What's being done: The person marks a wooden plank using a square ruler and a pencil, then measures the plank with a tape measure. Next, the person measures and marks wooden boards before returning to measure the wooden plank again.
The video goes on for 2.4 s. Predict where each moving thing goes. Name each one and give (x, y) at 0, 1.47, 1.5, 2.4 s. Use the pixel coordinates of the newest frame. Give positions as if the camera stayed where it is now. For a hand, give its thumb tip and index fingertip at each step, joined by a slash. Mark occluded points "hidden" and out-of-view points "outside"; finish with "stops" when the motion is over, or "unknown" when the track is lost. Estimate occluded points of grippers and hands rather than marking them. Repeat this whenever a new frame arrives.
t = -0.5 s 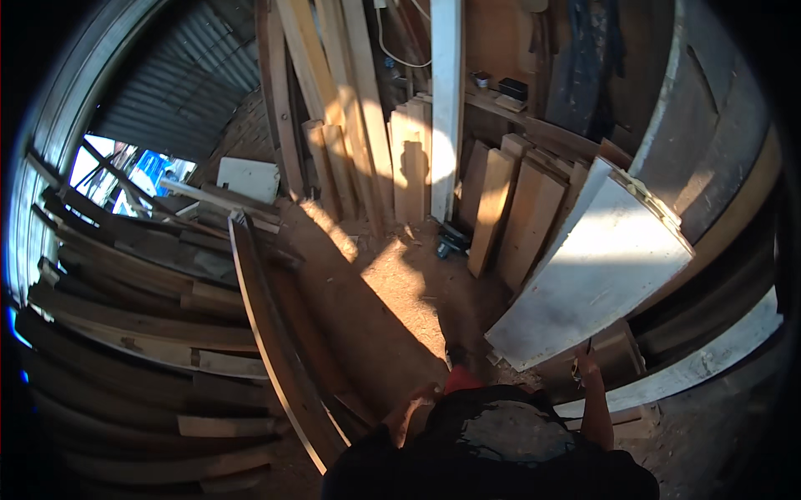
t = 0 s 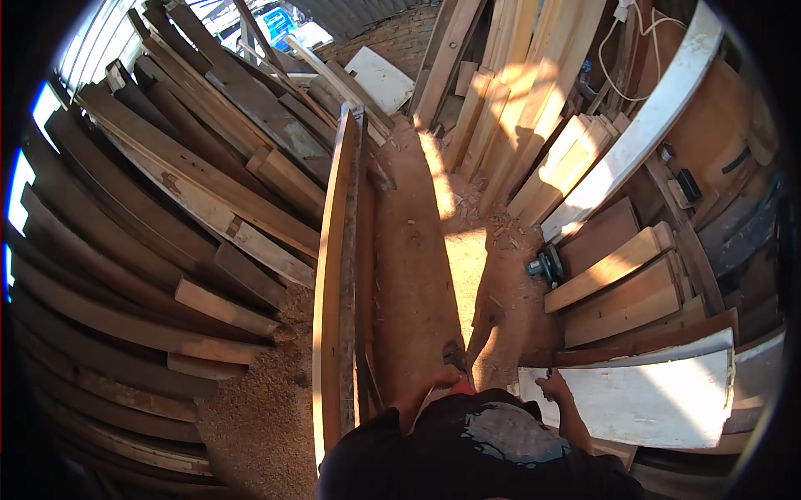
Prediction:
long light wooden plank: (329, 306) (332, 273) (331, 273) (343, 247)
yellow and black tape measure: (548, 386) (459, 211) (455, 212) (383, 198)
left hand: (457, 380)/(453, 381) (340, 316)/(321, 319) (339, 317)/(322, 321) (344, 322)/(334, 324)
right hand: (534, 380)/(546, 372) (448, 214)/(453, 211) (444, 216)/(448, 212) (369, 197)/(377, 199)

